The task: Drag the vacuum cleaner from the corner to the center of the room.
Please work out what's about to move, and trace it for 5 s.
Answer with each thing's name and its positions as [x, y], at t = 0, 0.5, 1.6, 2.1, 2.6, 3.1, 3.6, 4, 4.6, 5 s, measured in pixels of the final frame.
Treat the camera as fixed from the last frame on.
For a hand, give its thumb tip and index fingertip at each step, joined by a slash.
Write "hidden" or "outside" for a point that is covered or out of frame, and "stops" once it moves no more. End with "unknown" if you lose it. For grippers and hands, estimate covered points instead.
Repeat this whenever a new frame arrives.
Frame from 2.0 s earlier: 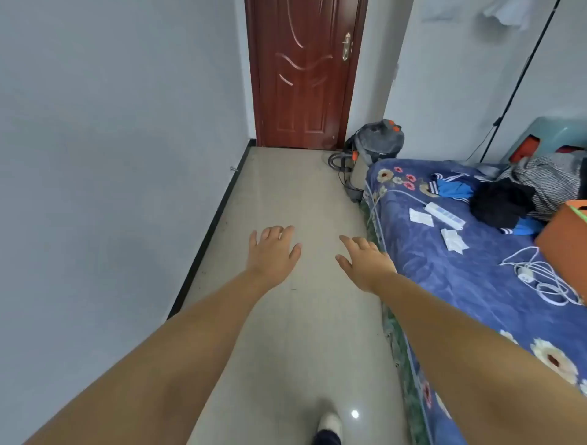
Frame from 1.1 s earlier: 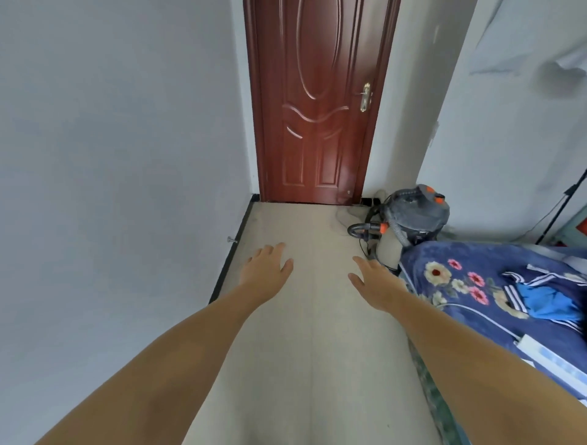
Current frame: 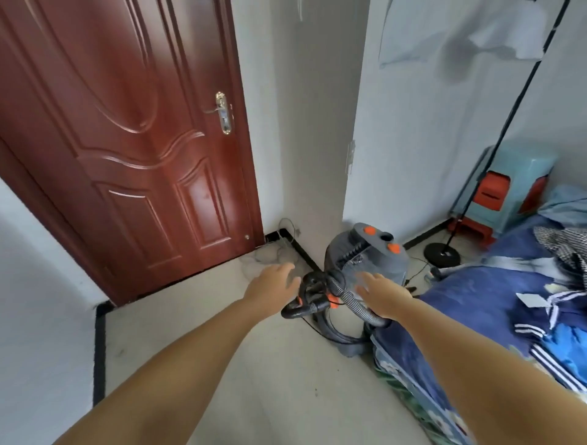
gray canister vacuum cleaner: [364, 266] [364, 266] [365, 264] [349, 275] [328, 298] [320, 338] [317, 407] outside outside outside
ribbed vacuum hose with black and orange handle: [323, 295] [323, 295] [335, 303] [321, 322] [309, 356] [320, 418] outside outside outside outside
left hand: [295, 276]/[290, 272] [331, 239]/[330, 235] [355, 262]/[353, 263] [337, 280]/[334, 281] [322, 311]/[318, 310] [325, 364]/[319, 364] outside outside outside outside
right hand: [362, 285]/[363, 278] [367, 247]/[374, 252] [352, 250]/[354, 252] [332, 263]/[334, 269] [311, 294]/[316, 300] [306, 346]/[315, 350] [305, 432]/[314, 431] outside outside outside

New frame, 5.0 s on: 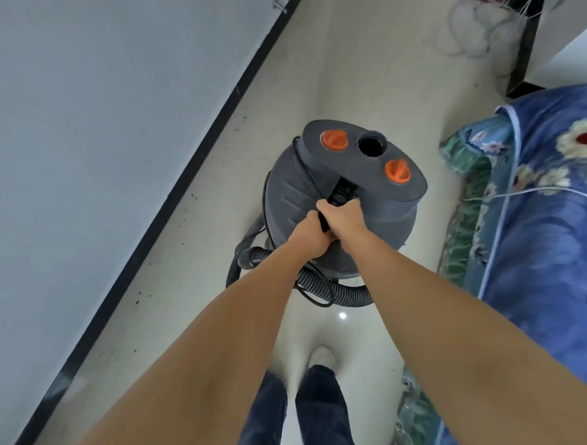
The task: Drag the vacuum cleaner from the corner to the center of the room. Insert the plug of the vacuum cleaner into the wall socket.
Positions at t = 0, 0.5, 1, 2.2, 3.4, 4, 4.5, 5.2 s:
gray canister vacuum cleaner: [342, 195] [283, 279] [225, 374] [238, 412] [246, 421] stops
black power plug with cord: hidden hidden hidden hidden outside outside [144, 434] outside
ribbed vacuum hose with black and orange handle: [321, 288] [256, 384] outside outside stops
left hand: [337, 230]/[320, 218] [259, 343]/[248, 327] outside outside outside [26, 377]/[39, 381] [207, 420]/outside outside
right hand: [318, 203]/[337, 204] [240, 313]/[264, 305] outside/[200, 420] outside outside [259, 309]/[271, 295] [504, 390]/[498, 372] outside

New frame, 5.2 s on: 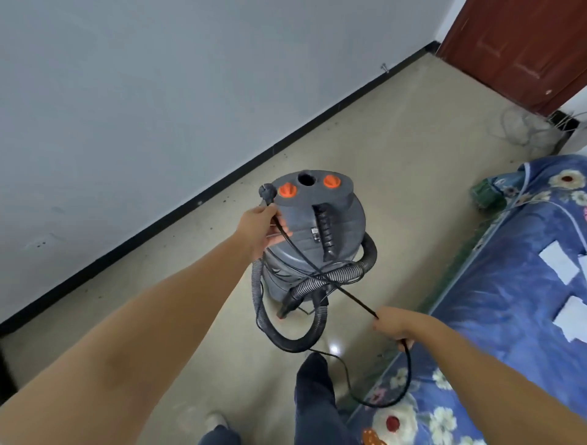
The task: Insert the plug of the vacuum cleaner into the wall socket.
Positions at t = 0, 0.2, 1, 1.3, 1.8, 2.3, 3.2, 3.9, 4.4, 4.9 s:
black power plug with cord: [267, 194] [182, 236] outside outside [19, 250] [55, 249] [43, 248] stops
left hand: [275, 207]/[282, 215] [195, 249]/[201, 259] outside outside [46, 272]/[51, 274] [74, 264]/[85, 263] [62, 262]/[72, 263] [64, 267]/[73, 271] [67, 266]/[77, 270] [86, 244]/[86, 240]
right hand: [379, 322]/[382, 328] [304, 369]/[306, 376] [102, 282]/[105, 278] [10, 223]/[9, 239] [29, 250]/[26, 257] [58, 251]/[57, 258] [47, 248]/[43, 255] [44, 246]/[40, 254] [41, 245]/[41, 255] [120, 227]/[126, 223]

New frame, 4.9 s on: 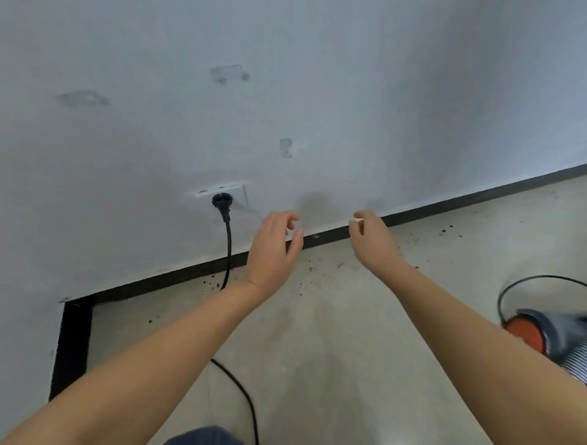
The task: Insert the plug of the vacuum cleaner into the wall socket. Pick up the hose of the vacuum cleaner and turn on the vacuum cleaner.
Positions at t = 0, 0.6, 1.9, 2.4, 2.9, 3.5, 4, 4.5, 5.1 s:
ribbed vacuum hose with black and orange handle: [576, 364] [576, 364] [576, 364] outside outside outside outside outside outside
left hand: [298, 228]/[296, 219] outside/[557, 117] unknown
right hand: [354, 218]/[354, 214] outside unknown

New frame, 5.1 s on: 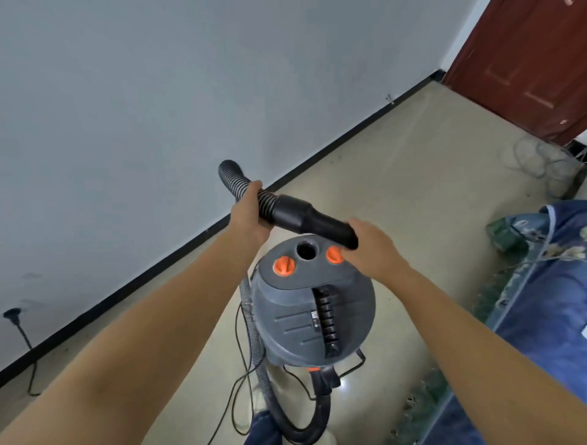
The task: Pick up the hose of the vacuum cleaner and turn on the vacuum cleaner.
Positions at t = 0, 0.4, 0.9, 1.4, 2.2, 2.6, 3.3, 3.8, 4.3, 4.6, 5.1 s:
ribbed vacuum hose with black and orange handle: [280, 210] [191, 249] [164, 394] outside outside outside [162, 428] [180, 407] [190, 397] [193, 394] [240, 365]
left hand: [266, 181]/[266, 190] [142, 241]/[147, 246] [187, 430]/[163, 383] outside outside [62, 442]/[72, 436] [157, 394]/[155, 393] [178, 374]/[173, 374] [190, 366]/[184, 367] [193, 362]/[187, 364] [244, 337]/[236, 337]
right hand: [341, 249]/[344, 235] [280, 229]/[265, 217] [205, 268]/[160, 272] outside outside [248, 391]/[242, 395] [277, 257]/[291, 261] [288, 272]/[283, 260] [282, 261]/[291, 252] [282, 263]/[293, 258] [335, 253]/[349, 257]

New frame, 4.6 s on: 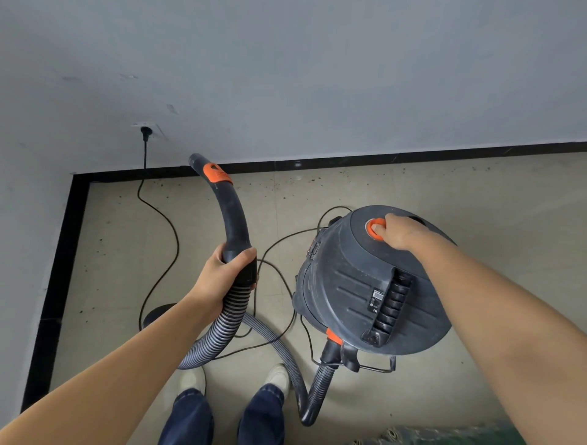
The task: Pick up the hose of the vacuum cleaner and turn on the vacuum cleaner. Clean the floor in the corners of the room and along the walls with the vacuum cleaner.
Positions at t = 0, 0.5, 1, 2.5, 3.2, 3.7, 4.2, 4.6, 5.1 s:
ribbed vacuum hose with black and orange handle: [240, 273] [289, 281] [281, 282] [222, 284] outside outside outside [71, 402] [112, 384]
left hand: [254, 248]/[248, 246] [308, 260]/[299, 256] [301, 261]/[292, 256] [230, 253]/[232, 253] [21, 375]/[14, 369] outside [11, 386]/[8, 391] [96, 393]/[90, 398] [129, 370]/[129, 371]
right hand: [375, 224]/[388, 227] [439, 251]/[449, 267] [437, 249]/[449, 255] [240, 247]/[233, 263] outside outside outside [26, 416]/[35, 404] [76, 402]/[76, 397]

